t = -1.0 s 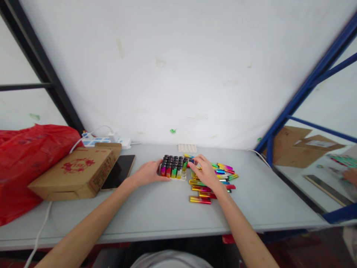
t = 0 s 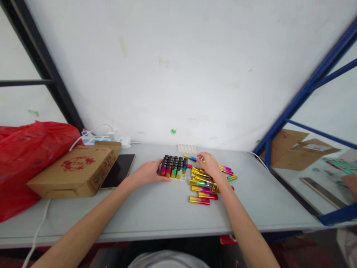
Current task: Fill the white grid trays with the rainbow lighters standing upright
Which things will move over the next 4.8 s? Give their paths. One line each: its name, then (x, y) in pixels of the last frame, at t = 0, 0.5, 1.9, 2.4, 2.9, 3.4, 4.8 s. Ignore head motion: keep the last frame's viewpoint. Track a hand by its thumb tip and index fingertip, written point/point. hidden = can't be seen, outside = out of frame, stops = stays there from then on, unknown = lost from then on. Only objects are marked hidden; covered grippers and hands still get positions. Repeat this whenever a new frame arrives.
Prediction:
blue and gold lighter: (191, 158) (196, 156) (192, 165) (187, 168) (185, 169) stops
magenta and gold lighter: hidden hidden hidden hidden hidden (209, 165) (200, 162)
right hand: (197, 158)/(196, 157) (196, 158)/(196, 157) (190, 166)/(192, 170) (185, 169)/(190, 175) (183, 172)/(189, 175) (203, 166)/(203, 167) (199, 155)/(199, 163)

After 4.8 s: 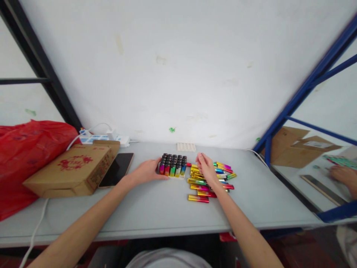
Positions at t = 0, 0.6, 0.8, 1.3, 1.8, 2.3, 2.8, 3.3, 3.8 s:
white grid tray filled with lighters: (171, 170) (171, 170) (171, 170) (172, 170) (172, 170) (172, 171) (163, 169) (156, 158) (182, 149)
mostly empty white grid tray: (186, 147) (186, 147) (186, 147) (186, 147) (186, 147) (186, 147) (186, 148) (188, 158) (212, 136)
magenta and gold lighter: (199, 160) (202, 161) (202, 162) (199, 160) (187, 169) (183, 171) (175, 171) (169, 158) (192, 150)
left hand: (169, 178)/(164, 165) (169, 178)/(164, 165) (169, 178)/(164, 165) (169, 179)/(166, 164) (169, 179)/(165, 164) (169, 178)/(165, 165) (160, 179)/(157, 166) (156, 166)/(149, 159) (180, 157)/(174, 151)
right hand: (198, 154)/(198, 162) (197, 157)/(201, 167) (196, 158)/(201, 168) (194, 159)/(195, 166) (186, 168)/(192, 175) (190, 161)/(192, 167) (192, 152)/(191, 153) (194, 160)/(193, 162) (214, 144)/(212, 144)

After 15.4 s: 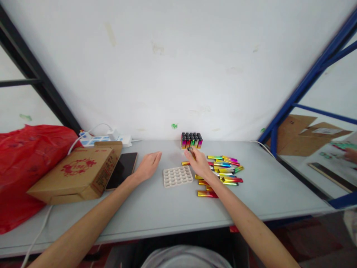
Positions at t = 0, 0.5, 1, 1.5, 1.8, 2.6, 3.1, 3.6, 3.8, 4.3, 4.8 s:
mostly empty white grid tray: (178, 176) (178, 176) (178, 176) (178, 176) (178, 176) (178, 176) (182, 175) (186, 166) stops
silver and gold lighter: (190, 151) (169, 165) (166, 165) (166, 165) (166, 165) (166, 165) (170, 166) (176, 157) stops
red and gold lighter: hidden hidden hidden hidden hidden (231, 160) (230, 159) (218, 138) (200, 140) (191, 158) (188, 156)
left hand: (162, 154)/(157, 163) (159, 151)/(161, 160) (158, 155)/(159, 154) (158, 156)/(158, 158) (158, 157)/(157, 158) (157, 177)/(160, 163) (170, 188)/(168, 172) (177, 178)/(174, 165) stops
right hand: (185, 151)/(188, 157) (167, 166)/(173, 170) (168, 169)/(169, 164) (209, 153)/(206, 152) (224, 158)/(221, 157) (238, 161)/(236, 160) (232, 161)/(232, 161) (219, 136)/(217, 138) (202, 134)/(200, 139) (183, 153)/(190, 164) (182, 154)/(185, 161)

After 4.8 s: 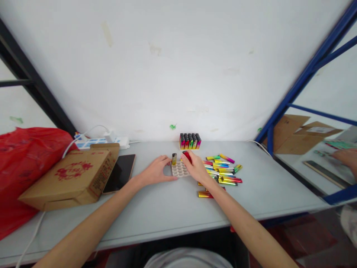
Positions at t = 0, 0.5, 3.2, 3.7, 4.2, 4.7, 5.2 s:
red and gold lighter: (187, 156) (177, 160) (175, 162) stops
shiny gold lighter: hidden hidden hidden hidden hidden (219, 171) (205, 150)
right hand: (181, 155)/(184, 162) (176, 161)/(178, 164) unknown

